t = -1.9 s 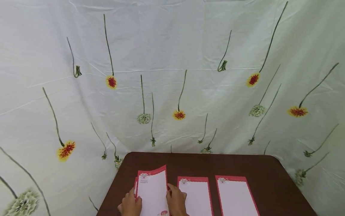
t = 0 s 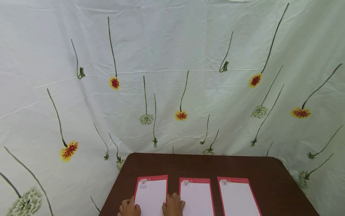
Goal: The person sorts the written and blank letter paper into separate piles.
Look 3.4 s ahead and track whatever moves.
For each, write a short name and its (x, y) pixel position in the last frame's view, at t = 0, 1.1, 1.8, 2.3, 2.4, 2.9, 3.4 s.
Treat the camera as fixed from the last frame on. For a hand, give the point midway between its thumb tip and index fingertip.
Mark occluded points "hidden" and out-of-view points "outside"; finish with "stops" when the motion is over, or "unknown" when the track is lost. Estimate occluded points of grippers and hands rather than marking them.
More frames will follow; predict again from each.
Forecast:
left hand: (128, 202) (161, 195) (172, 202) (174, 203) (174, 203) (175, 202) (175, 198)
right hand: (158, 201) (192, 188) (204, 199) stops

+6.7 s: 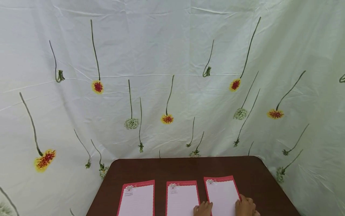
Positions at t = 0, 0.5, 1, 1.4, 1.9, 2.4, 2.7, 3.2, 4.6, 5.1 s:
red-bordered letter paper with writing: (182, 200) (182, 200) (182, 200) (182, 200) (182, 200) (183, 201) (182, 201) (182, 201) (162, 196) (144, 199)
right hand: (233, 198) (233, 200) (227, 197) (204, 195) (192, 200) (191, 202) (190, 202) (190, 202) (172, 191) (153, 193)

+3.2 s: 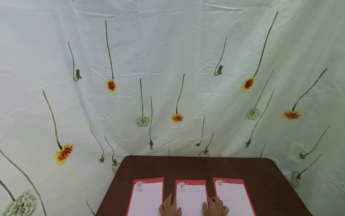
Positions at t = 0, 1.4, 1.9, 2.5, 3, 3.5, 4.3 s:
red-bordered letter paper with writing: (191, 199) (171, 193) (154, 195) (146, 199) stops
left hand: (171, 204) (149, 191) (131, 196) (124, 200) (123, 201) (123, 204) (125, 201)
right hand: (199, 202) (181, 189) (162, 190) (156, 193) (154, 195) (155, 198) (158, 194)

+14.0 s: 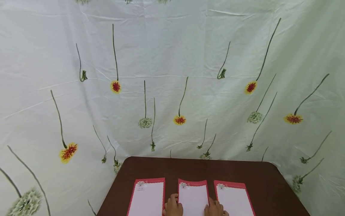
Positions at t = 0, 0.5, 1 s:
blank red-bordered letter paper: (194, 199) (193, 199) (203, 195)
left hand: (172, 199) (172, 198) (181, 195)
right hand: (201, 203) (201, 201) (212, 194)

